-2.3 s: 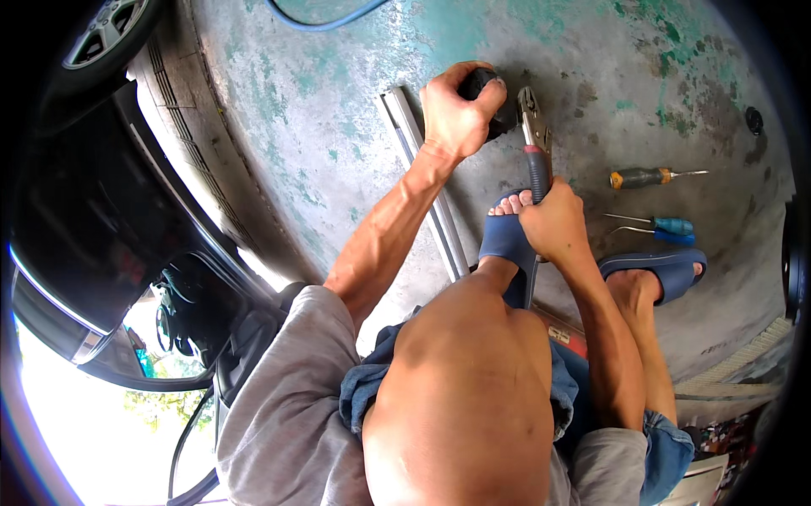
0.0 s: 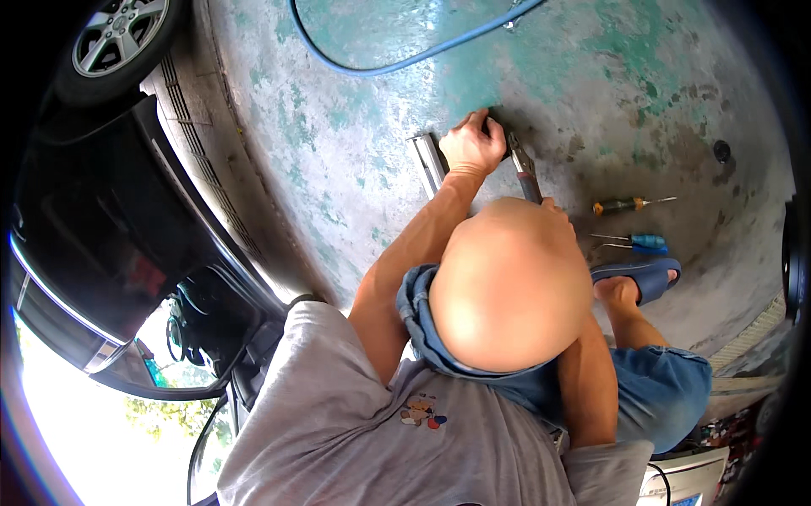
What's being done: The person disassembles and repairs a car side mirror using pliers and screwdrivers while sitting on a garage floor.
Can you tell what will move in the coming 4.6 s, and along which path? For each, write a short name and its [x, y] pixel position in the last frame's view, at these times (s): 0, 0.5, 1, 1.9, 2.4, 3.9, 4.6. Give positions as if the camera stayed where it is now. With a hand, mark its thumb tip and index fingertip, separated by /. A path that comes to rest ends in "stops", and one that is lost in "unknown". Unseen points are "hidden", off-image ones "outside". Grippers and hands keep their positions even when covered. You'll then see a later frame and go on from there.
black plastic mirror housing: [495, 137] [494, 132] [493, 134] [487, 135] [472, 137] [512, 228] [492, 264]
locking pliers with red and black grip: [527, 180] [532, 179] [532, 181] [535, 161] [532, 155] [589, 179] [565, 206]
left hand: [490, 123]/[486, 113] [495, 123]/[492, 112] [494, 124]/[490, 113] [472, 113]/[471, 107] [469, 126]/[462, 103] [506, 241]/[530, 166] [494, 260]/[527, 227]
right hand: [525, 207]/[542, 196] [534, 210]/[549, 196] [532, 214]/[547, 200] [545, 205]/[551, 202] [552, 205]/[559, 194] [613, 183]/[601, 160] [579, 209]/[577, 192]

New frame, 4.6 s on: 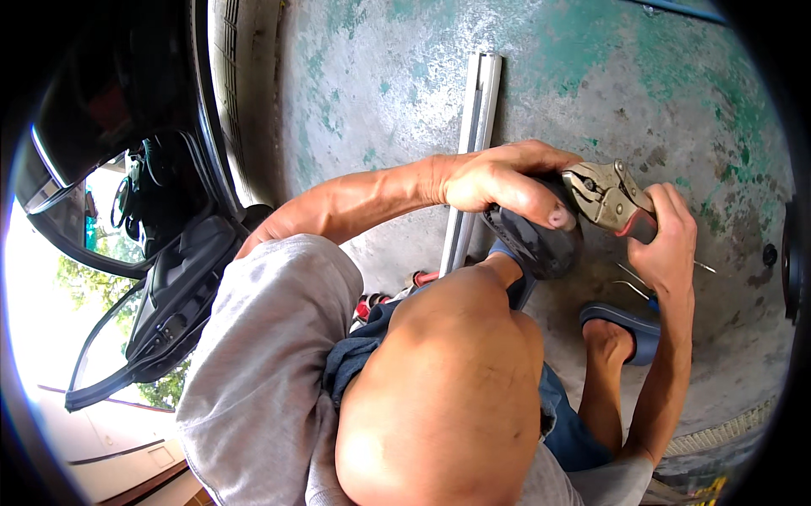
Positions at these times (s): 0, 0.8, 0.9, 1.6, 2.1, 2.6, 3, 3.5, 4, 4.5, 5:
black plastic mirror housing: [537, 228] [545, 242] [551, 244] [547, 260] [546, 263] [540, 267] [535, 258] [574, 252] [594, 240] [577, 98] [597, 100]
locking pliers with red and black grip: [626, 213] [630, 224] [626, 220] [617, 243] [610, 256] [615, 258] [618, 249] [658, 236] [671, 215] [637, 168] [614, 156]
left hand: [558, 218]/[596, 206] [573, 236]/[590, 227] [576, 237]/[597, 232] [562, 258]/[568, 226] [564, 255]/[559, 229] [566, 263]/[565, 250] [572, 251]/[589, 250] [530, 252]/[607, 264] [595, 242]/[631, 247] [608, 115]/[574, 64] [617, 98]/[589, 62]
right hand: [638, 225]/[649, 204] [634, 233]/[647, 208] [627, 228]/[643, 202] [621, 254]/[636, 221] [606, 273]/[625, 244] [620, 271]/[637, 248] [626, 267]/[638, 249] [651, 234]/[664, 207] [658, 208]/[676, 185] [630, 213]/[643, 196] [601, 189]/[613, 186]

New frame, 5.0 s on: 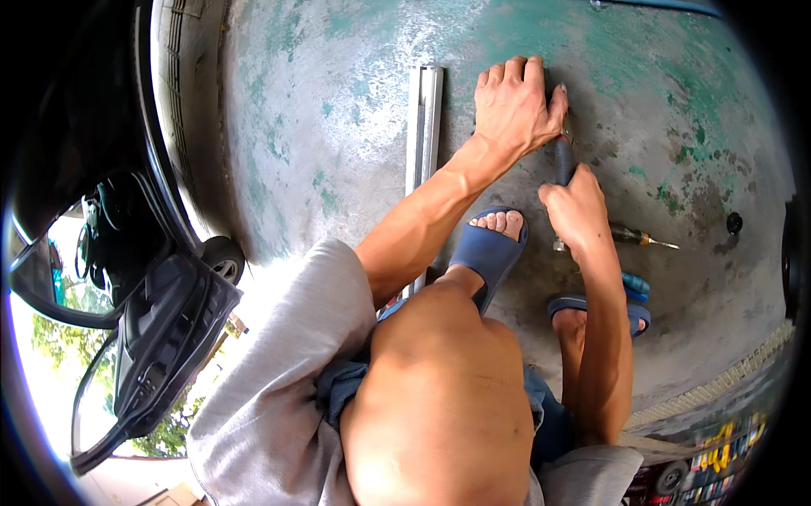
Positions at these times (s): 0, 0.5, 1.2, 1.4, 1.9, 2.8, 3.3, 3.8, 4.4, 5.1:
black plastic mirror housing: [542, 101] [542, 89] [542, 105] [538, 99] [536, 98] [502, 97] [494, 103] [483, 99] [482, 83] [455, 142]
locking pliers with red and black grip: [564, 154] [556, 152] [549, 171] [547, 166] [541, 169] [542, 149] [543, 147] [536, 138] [556, 166] [534, 209]
left hand: [563, 96]/[533, 64] [559, 94]/[540, 55] [553, 112]/[541, 79] [548, 105]/[538, 75] [546, 107]/[537, 76] [533, 62]/[517, 62] [517, 71]/[517, 80] [495, 64]/[502, 71] [487, 46]/[514, 54] [471, 88]/[491, 113]
right hand: [553, 188]/[565, 183] [547, 195]/[565, 192] [535, 219]/[547, 216] [530, 213]/[547, 212] [517, 213]/[543, 203] [542, 198]/[554, 182] [543, 197]/[554, 176] [541, 190]/[551, 167] [550, 245]/[534, 199] [526, 274]/[516, 250]

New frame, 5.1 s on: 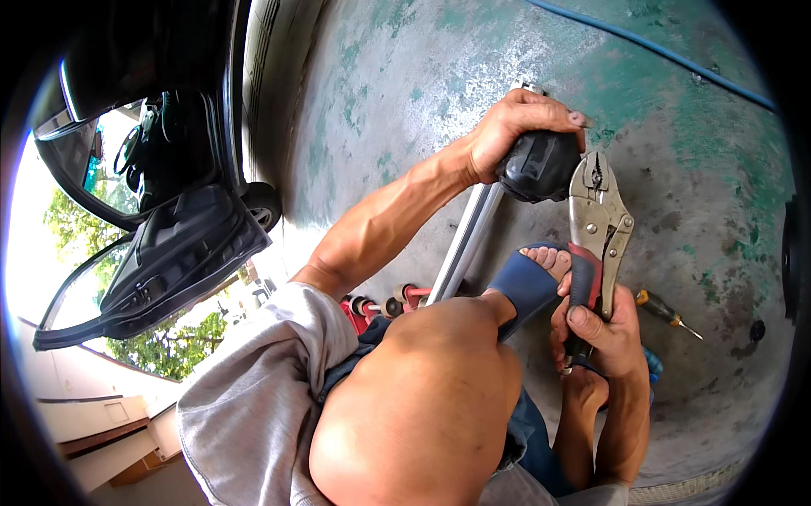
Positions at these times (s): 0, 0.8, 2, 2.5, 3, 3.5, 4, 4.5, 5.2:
black plastic mirror housing: [540, 162] [528, 180] [516, 151] [513, 151] [516, 162] [528, 175] [602, 182] [677, 258] [657, 237]
locking pliers with red and black grip: [594, 250] [586, 267] [579, 239] [575, 237] [579, 244] [579, 269] [651, 248] [707, 349] [683, 308]
left hand: [570, 114]/[580, 147] [543, 125]/[564, 146] [524, 91]/[545, 114] [518, 92]/[541, 115] [529, 106]/[543, 123] [543, 126]/[552, 133] [609, 143]/[617, 155] [675, 313]/[703, 202] [657, 286]/[669, 173]
right hand: [569, 311]/[563, 287] [592, 318]/[548, 311] [592, 289]/[545, 262] [586, 282]/[543, 261] [591, 290]/[543, 262] [590, 314]/[547, 288] [644, 280]/[643, 259] [685, 402]/[700, 376] [660, 357]/[676, 309]

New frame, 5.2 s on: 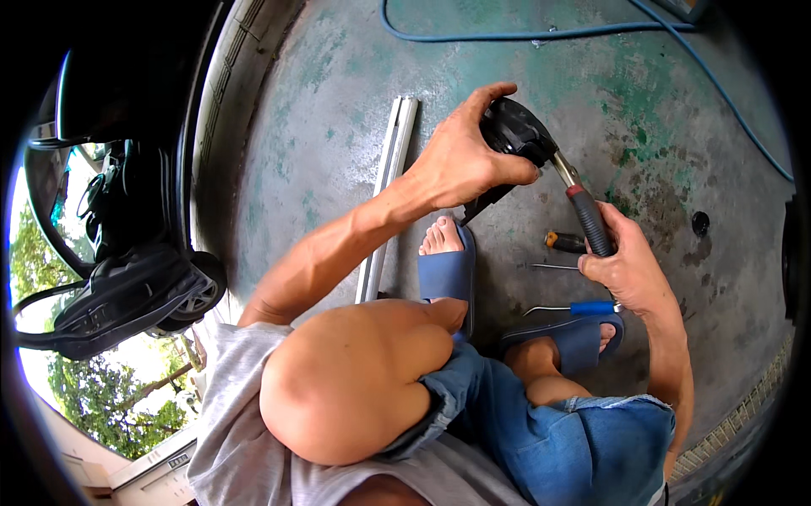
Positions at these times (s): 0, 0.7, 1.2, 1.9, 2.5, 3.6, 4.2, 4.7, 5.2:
black plastic mirror housing: [512, 142] [604, 151] [613, 157] [601, 170] [596, 169] [589, 167] [574, 162] [572, 162] [545, 155]
locking pliers with red and black grip: [583, 206] [610, 252] [617, 257] [621, 266] [618, 267] [612, 274] [617, 267] [610, 263] [586, 226]
left hand: [529, 176]/[505, 96] [593, 194]/[622, 111] [605, 197]/[638, 110] [630, 154]/[648, 136] [620, 146]/[651, 139] [611, 132]/[635, 131] [588, 126]/[612, 131] [587, 127]/[601, 130] [556, 154]/[558, 125]
right hand: [585, 260]/[581, 215] [585, 299]/[590, 247] [588, 298]/[603, 242] [594, 304]/[605, 246] [589, 306]/[602, 245] [590, 320]/[594, 256] [619, 316]/[605, 245] [600, 312]/[599, 245] [578, 265]/[580, 208]

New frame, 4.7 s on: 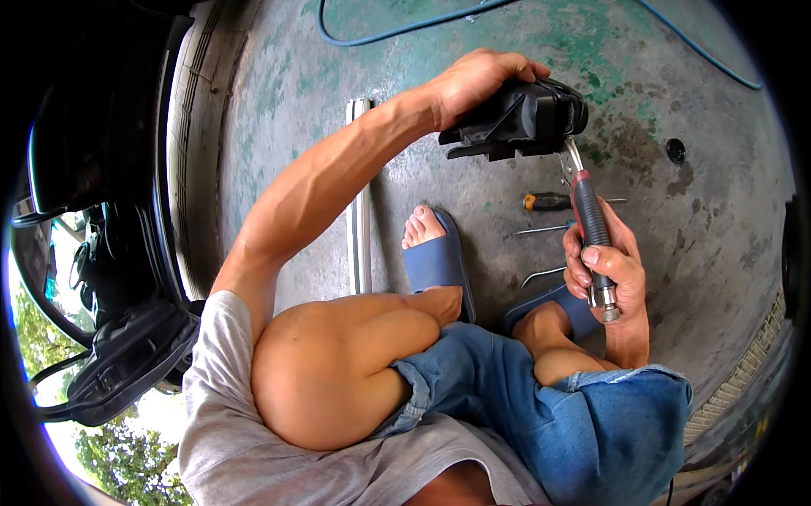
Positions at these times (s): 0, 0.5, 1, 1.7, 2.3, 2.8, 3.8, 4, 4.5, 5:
black plastic mirror housing: [523, 118] [497, 118] [478, 130] [477, 129] [476, 130] [465, 133] [446, 127] [444, 131] stops
locking pliers with red and black grip: [587, 202] [554, 175] [521, 171] [512, 175] [506, 174] [503, 169] [496, 160] [489, 165] [487, 169] [485, 172]
left hand: [527, 78]/[545, 80] [505, 112]/[503, 88] [490, 127]/[469, 104] [479, 127]/[458, 110] [470, 125]/[463, 107] [470, 124]/[460, 105] [460, 114]/[448, 124] [456, 117]/[446, 122] [456, 123]/[447, 117] [450, 131]/[443, 115]
right hand: [589, 252]/[572, 190] [556, 214]/[544, 160] [520, 202]/[514, 165] [507, 217]/[518, 207] [499, 218]/[512, 202] [494, 202]/[499, 196] [504, 188]/[494, 175] [494, 204]/[486, 196] [485, 213]/[489, 205] [485, 221]/[494, 206]

